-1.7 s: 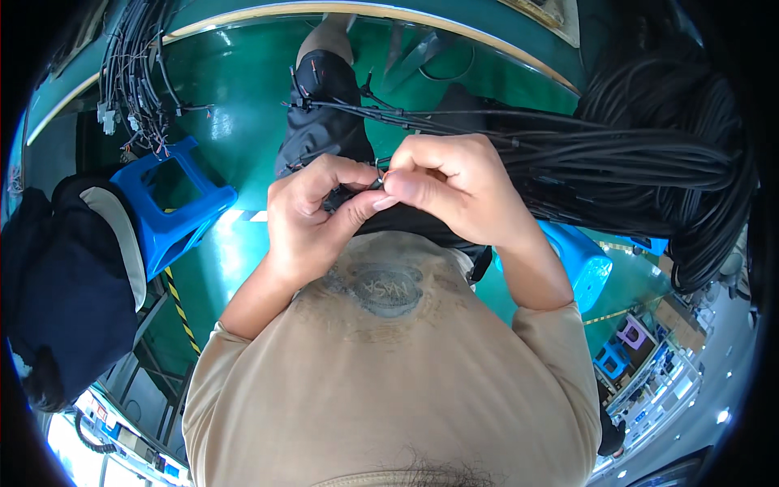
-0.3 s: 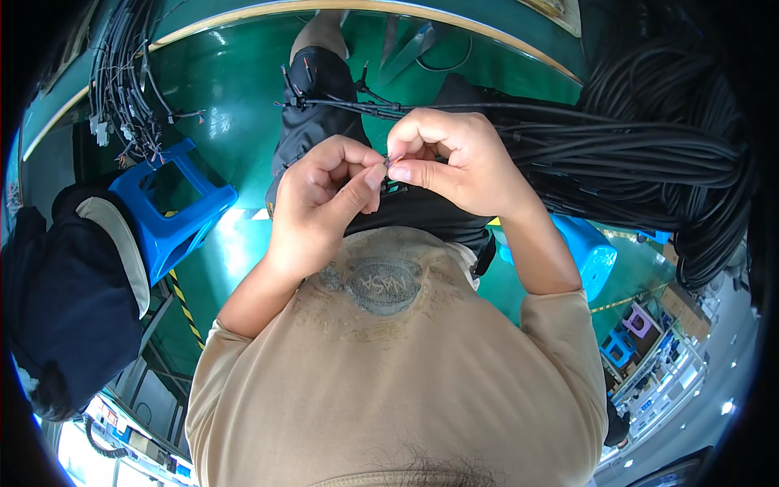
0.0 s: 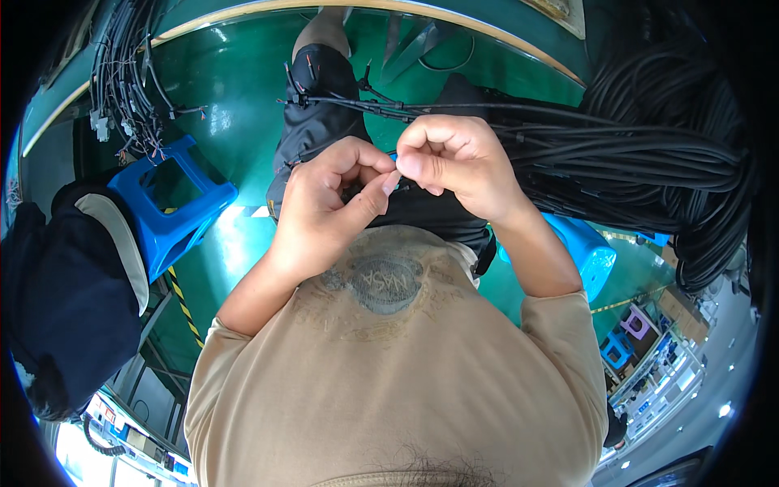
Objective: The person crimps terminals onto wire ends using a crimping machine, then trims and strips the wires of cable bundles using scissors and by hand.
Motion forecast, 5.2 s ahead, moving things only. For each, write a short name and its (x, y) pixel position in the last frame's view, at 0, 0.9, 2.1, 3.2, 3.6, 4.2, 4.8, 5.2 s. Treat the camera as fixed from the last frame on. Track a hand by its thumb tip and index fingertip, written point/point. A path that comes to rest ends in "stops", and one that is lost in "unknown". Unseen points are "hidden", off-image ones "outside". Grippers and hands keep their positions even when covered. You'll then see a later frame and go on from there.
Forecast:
red-handled scissors: hidden hidden (451, 180) (443, 187) (444, 185) (384, 19) hidden hidden
black cable with colored wire ends: (396, 168) (393, 165) (378, 133) (402, 144) (401, 143) hidden hidden hidden
left hand: (390, 177)/(387, 172) (383, 176)/(385, 170) (366, 140)/(380, 133) (396, 155)/(399, 144) (391, 148)/(397, 147) (288, 107)/(279, 92) (362, 197)/(359, 167) (369, 212)/(363, 194)
right hand: (397, 163)/(403, 168) (396, 165)/(404, 161) (434, 187)/(420, 149) (424, 198)/(410, 164) (428, 194)/(410, 162) outside (286, 14)/(277, 9) (382, 175)/(380, 173)

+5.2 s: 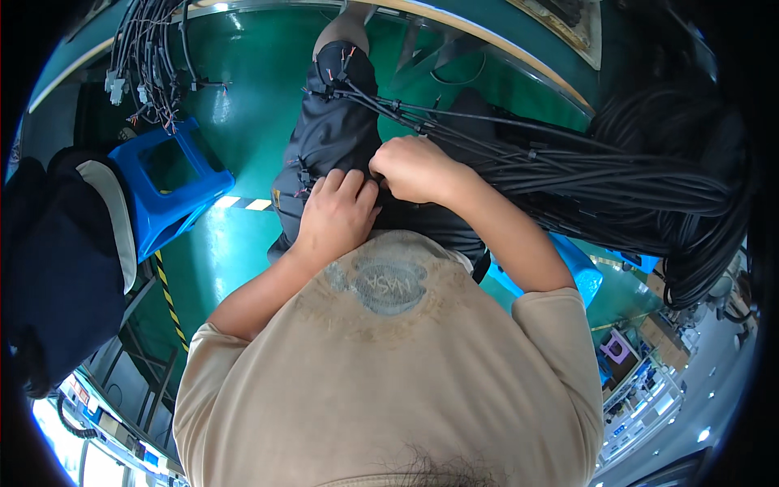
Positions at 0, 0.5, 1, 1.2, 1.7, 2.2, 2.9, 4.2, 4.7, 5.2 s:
red-handled scissors: hidden hidden outside outside outside outside hidden (464, 125) (465, 187) (465, 183)
black cable with colored wire ends: (375, 179) (360, 112) (345, 119) (408, 142) (437, 150) (432, 147) (433, 145) (411, 128) (433, 131) (430, 130)
left hand: (374, 211)/(371, 193) (373, 213)/(365, 191) (341, 130)/(368, 121) (406, 152)/(404, 140) (426, 163)/(423, 156) (420, 157)/(417, 153) (422, 151)/(427, 146) (396, 131)/(413, 132) (419, 133)/(433, 133) (420, 136)/(429, 139)
right hand: (390, 177)/(388, 175) (385, 134)/(376, 118) (398, 175)/(401, 152) (422, 150)/(439, 133) (451, 147)/(449, 150) (440, 147)/(447, 151) (439, 132)/(443, 143) (447, 144)/(442, 94) (449, 189)/(433, 148) (450, 178)/(432, 139)

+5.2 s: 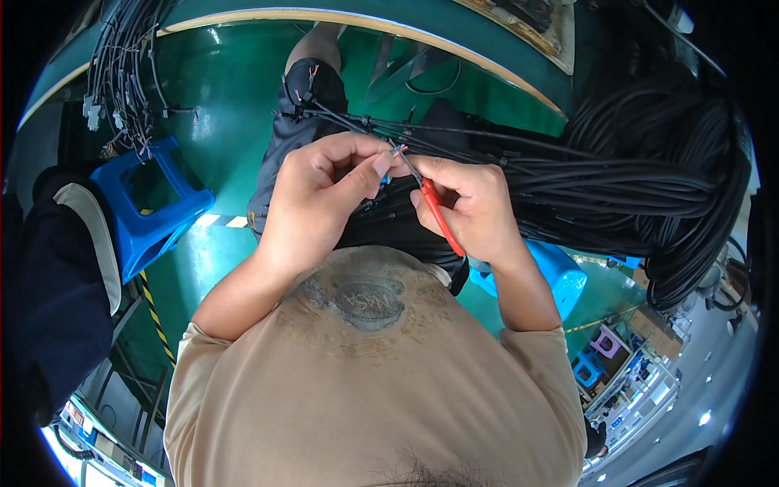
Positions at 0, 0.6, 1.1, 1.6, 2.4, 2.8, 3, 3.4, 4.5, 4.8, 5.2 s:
red-handled scissors: (433, 202) (436, 108) hidden hidden outside outside outside outside outside outside outside
black cable with colored wire ends: hidden hidden hidden hidden (313, 138) (356, 171) (361, 168) (386, 177) (383, 159) (379, 156) (370, 147)
left hand: (385, 158)/(395, 159) (286, 88)/(289, 73) (336, 210)/(333, 192) (328, 213)/(332, 200) (303, 154)/(346, 158) (348, 182)/(364, 203) (355, 174)/(356, 177) (369, 181)/(371, 186) (374, 172)/(384, 170) (366, 164)/(376, 162) (359, 156)/(369, 157)
right hand: (419, 197)/(399, 159) (408, 100)/(436, 76) outside (323, 132)/(318, 102) (354, 203)/(354, 185) (353, 173)/(368, 170) (362, 175)/(377, 176) (395, 170)/(402, 167) (417, 100)/(421, 106) outside outside

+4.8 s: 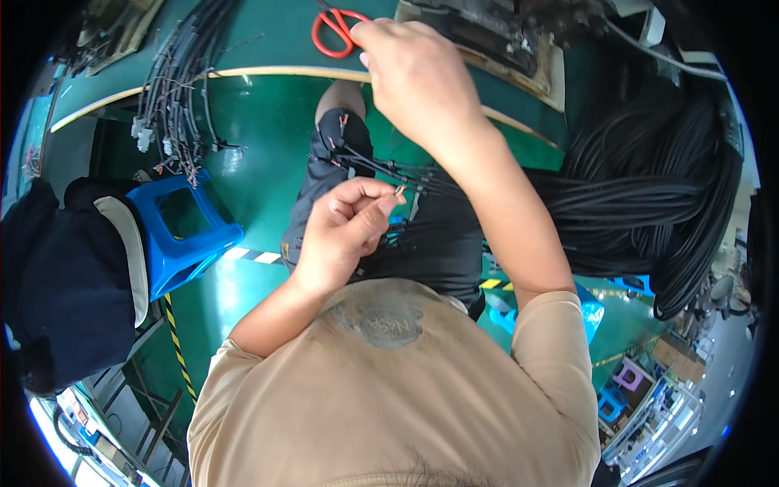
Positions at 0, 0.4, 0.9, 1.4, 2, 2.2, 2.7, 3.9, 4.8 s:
red-handled scissors: (337, 28) (298, 32) (306, 69) (437, 242) (434, 240) (435, 238) (453, 151) (337, 56) (337, 56)
black cable with colored wire ends: hidden hidden hidden hidden hidden hidden hidden (348, 230) (363, 207)
left hand: (387, 200)/(395, 198) (381, 193)/(389, 194) (373, 196)/(383, 198) (388, 199)/(397, 198) (393, 205)/(402, 204) (394, 203)/(403, 203) (315, 138)/(315, 129) (306, 233)/(317, 210) (370, 212)/(346, 192)
right hand: (368, 52)/(368, 46) (317, 17)/(325, 18) (319, 51)/(317, 45) (429, 248)/(418, 221) (425, 244)/(410, 215) (425, 243)/(411, 213) (432, 146)/(446, 124) (364, 241)/(357, 226) (379, 230)/(408, 206)

